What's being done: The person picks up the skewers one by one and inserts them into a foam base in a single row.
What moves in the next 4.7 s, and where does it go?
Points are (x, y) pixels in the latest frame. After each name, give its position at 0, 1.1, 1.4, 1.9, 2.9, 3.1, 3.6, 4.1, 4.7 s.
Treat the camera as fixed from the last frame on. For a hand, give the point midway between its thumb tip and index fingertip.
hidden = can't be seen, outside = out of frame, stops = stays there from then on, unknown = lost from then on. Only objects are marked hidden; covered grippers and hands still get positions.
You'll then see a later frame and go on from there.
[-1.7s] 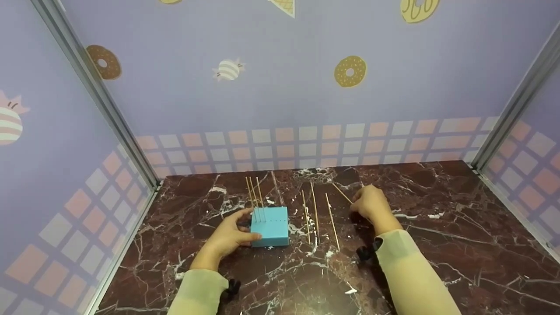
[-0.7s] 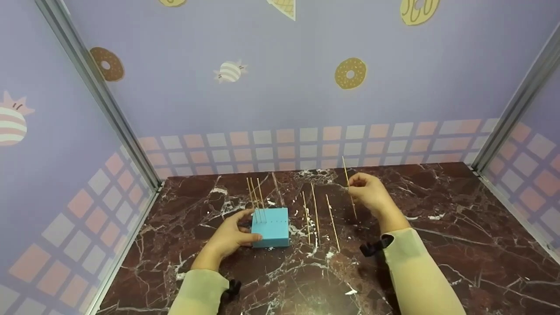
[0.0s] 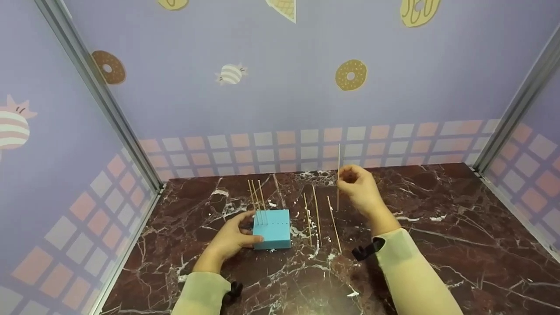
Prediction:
thin wooden skewer: (339, 178) (279, 182) (274, 189) (270, 194) (268, 198) stops
right hand: (334, 177) (275, 184) (270, 190) (267, 194) (267, 201) (268, 202) (268, 205) (268, 206) (264, 202)

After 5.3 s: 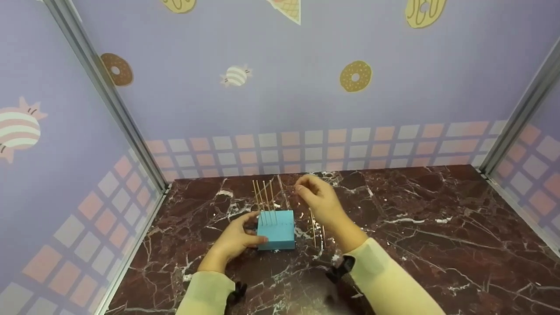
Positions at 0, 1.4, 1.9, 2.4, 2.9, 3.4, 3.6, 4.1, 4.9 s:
thin wooden skewer: (338, 225) (338, 225) (339, 226) (338, 226) (340, 224) (343, 224) (343, 224) (342, 212) (333, 188)
right hand: (293, 185) (330, 213) (331, 215) (335, 216) (339, 220) (341, 222) (342, 222) (337, 210) (329, 183)

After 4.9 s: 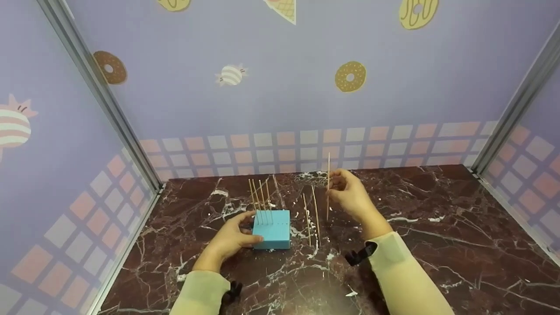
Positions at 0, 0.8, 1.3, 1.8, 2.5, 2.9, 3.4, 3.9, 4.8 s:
thin wooden skewer: (328, 187) (296, 178) (289, 185) (286, 187) (278, 192) (276, 194) (275, 195) (275, 199) (275, 200)
right hand: (324, 182) (293, 174) (286, 182) (283, 186) (275, 189) (272, 192) (272, 194) (271, 200) (273, 204)

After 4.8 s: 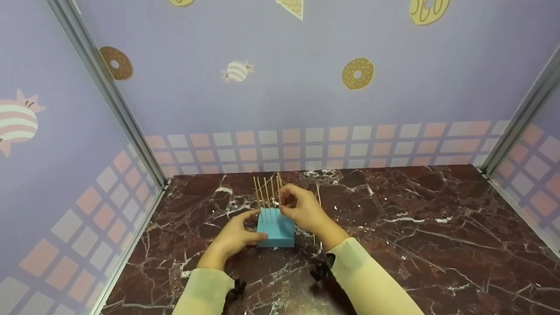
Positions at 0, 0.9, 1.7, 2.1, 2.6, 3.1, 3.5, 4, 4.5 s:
right hand: (277, 202) (275, 202) (308, 177) (315, 181) (314, 199) (314, 206) (318, 208) (324, 209) (327, 209)

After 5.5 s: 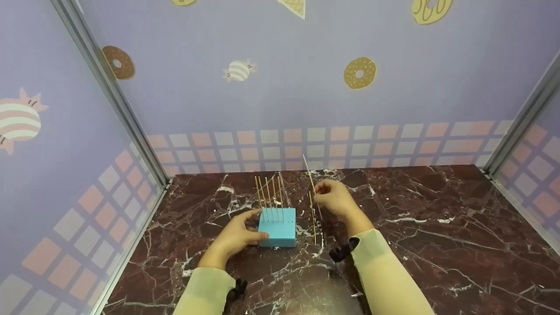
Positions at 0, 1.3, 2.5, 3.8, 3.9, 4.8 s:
thin wooden skewer: (313, 188) (295, 189) (288, 194) (285, 198) stops
right hand: (312, 193) (293, 196) (286, 201) (283, 208) stops

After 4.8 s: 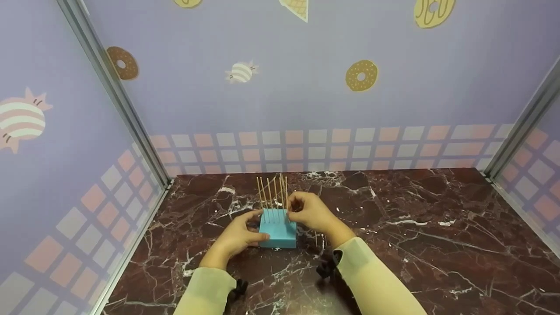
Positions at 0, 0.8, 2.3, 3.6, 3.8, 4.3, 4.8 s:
thin wooden skewer: (314, 220) (314, 220) (314, 219) (321, 220) (320, 217) (315, 206) (314, 197)
right hand: (285, 210) (298, 196) (309, 212) (320, 212) (314, 211) (309, 200) (309, 193)

